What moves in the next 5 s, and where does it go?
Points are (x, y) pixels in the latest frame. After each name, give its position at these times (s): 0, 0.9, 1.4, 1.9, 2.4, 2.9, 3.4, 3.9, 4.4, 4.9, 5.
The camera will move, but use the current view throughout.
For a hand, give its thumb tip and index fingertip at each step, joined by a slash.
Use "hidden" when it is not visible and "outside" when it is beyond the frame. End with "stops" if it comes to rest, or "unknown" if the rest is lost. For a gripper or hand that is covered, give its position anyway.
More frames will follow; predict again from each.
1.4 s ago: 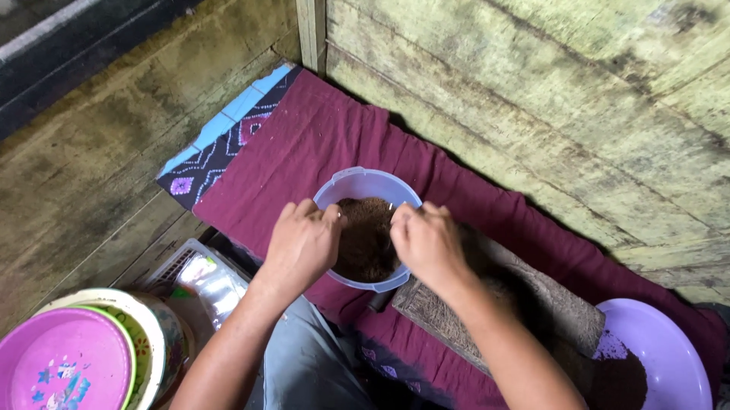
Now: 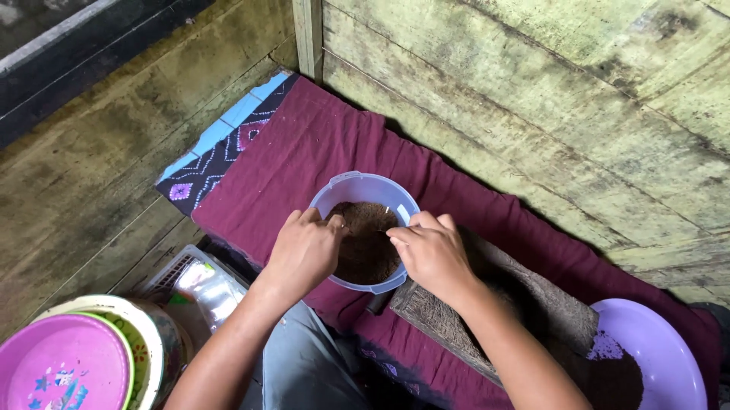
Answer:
white plastic spoon: (343, 233) (324, 240) (334, 236) (332, 231) (326, 239) (323, 224) (322, 227) (317, 218) stops
white plastic spoon: (384, 232) (393, 258) (384, 239) (377, 224) (407, 230) (388, 244) (404, 227) (407, 209) (455, 229) (538, 333) (537, 321)
left hand: (340, 234)/(335, 233) (323, 242)/(317, 245) (335, 233)/(330, 237) (334, 228)/(329, 229) (328, 237)/(317, 243) (322, 217)/(319, 216) (320, 219)/(329, 206) (330, 207)/(366, 188) (371, 217)/(408, 198) (499, 281)/(511, 274) (502, 296)/(515, 281)
right hand: (396, 239)/(391, 238) (412, 261)/(400, 257) (402, 242)/(404, 249) (391, 229)/(379, 224) (420, 240)/(410, 231) (397, 239)/(393, 239) (418, 220)/(408, 219) (428, 197)/(412, 198) (481, 216)/(463, 216) (555, 344)/(538, 322) (547, 347)/(538, 331)

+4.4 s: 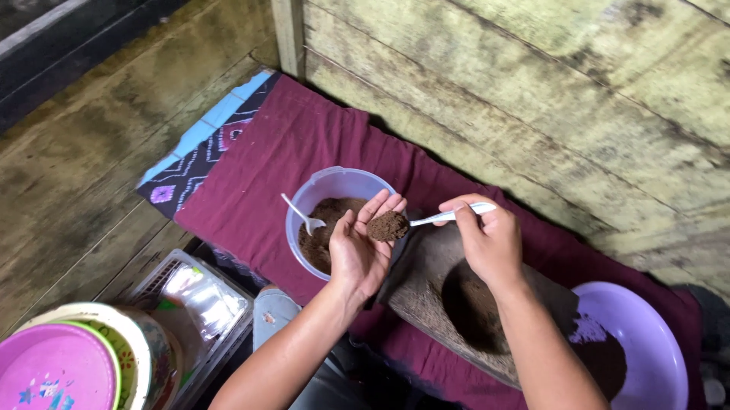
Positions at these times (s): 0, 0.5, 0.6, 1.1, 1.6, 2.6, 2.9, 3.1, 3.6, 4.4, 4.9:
white plastic spoon: (432, 219) (517, 318) (516, 307) (512, 316) (487, 325) (490, 313) (501, 352) (518, 331) (515, 329) (491, 309) (505, 312)
left hand: (351, 211)/(388, 191) (478, 269)/(491, 262) (482, 284)/(494, 269) (437, 253)/(453, 235) (429, 255)/(446, 232) (472, 275)/(482, 253) (464, 276)/(490, 243) (464, 275)/(489, 242) (452, 285)/(472, 251) (444, 274)/(457, 250) (451, 281)/(460, 248)
right hand: (456, 205)/(439, 205) (534, 328)/(517, 307) (527, 331)/(517, 316) (524, 329)/(517, 318) (495, 350)/(484, 341) (494, 313)/(487, 307) (511, 357)/(500, 360) (516, 336)/(505, 330) (522, 339)/(516, 339) (496, 321)/(489, 319) (511, 313)/(507, 312)

